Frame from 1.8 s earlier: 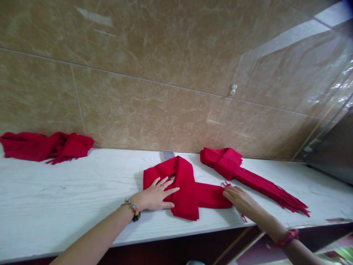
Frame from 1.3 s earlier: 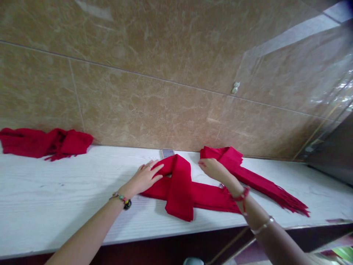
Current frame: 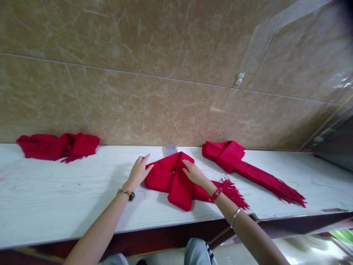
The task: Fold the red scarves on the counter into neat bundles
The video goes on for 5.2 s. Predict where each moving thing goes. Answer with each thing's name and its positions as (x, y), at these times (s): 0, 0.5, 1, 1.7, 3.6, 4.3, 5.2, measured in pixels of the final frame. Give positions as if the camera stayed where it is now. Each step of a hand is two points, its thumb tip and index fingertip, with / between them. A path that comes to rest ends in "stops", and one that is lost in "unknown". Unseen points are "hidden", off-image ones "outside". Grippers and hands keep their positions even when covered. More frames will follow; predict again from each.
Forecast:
red fringed scarf: (179, 182) (182, 183) (182, 182) (184, 183) (191, 186) (242, 150) (231, 156)
left hand: (154, 166)/(153, 156) (175, 193)/(179, 180) (175, 194)/(179, 181) (159, 172)/(159, 168) (163, 181)/(161, 173) (215, 141)/(213, 136) (206, 142)/(204, 137)
right hand: (184, 166)/(181, 159) (186, 155)/(177, 158) unknown

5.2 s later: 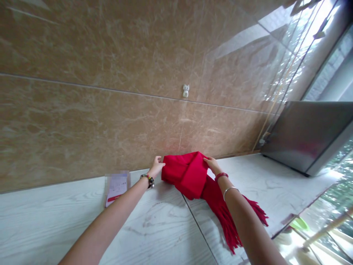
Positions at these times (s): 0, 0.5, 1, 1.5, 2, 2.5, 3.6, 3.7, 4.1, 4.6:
left hand: (165, 164)/(163, 158) (190, 197)/(193, 174) (190, 195)/(192, 175) unknown

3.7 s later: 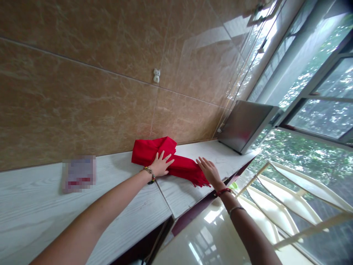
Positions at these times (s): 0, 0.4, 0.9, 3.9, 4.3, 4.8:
right hand: (201, 170)/(194, 163) (204, 173)/(197, 165) (202, 175)/(194, 167) (198, 170)/(200, 167) (120, 187)/(114, 182) (80, 212)/(75, 206)

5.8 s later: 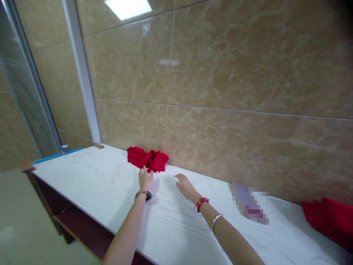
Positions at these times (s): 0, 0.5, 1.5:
red fringed scarf: (148, 159) (146, 159) (249, 222)
left hand: (151, 170)/(146, 165) (140, 169)/(136, 164) (209, 209)/(213, 206)
right hand: (179, 182)/(175, 176) (160, 170)/(158, 165) outside

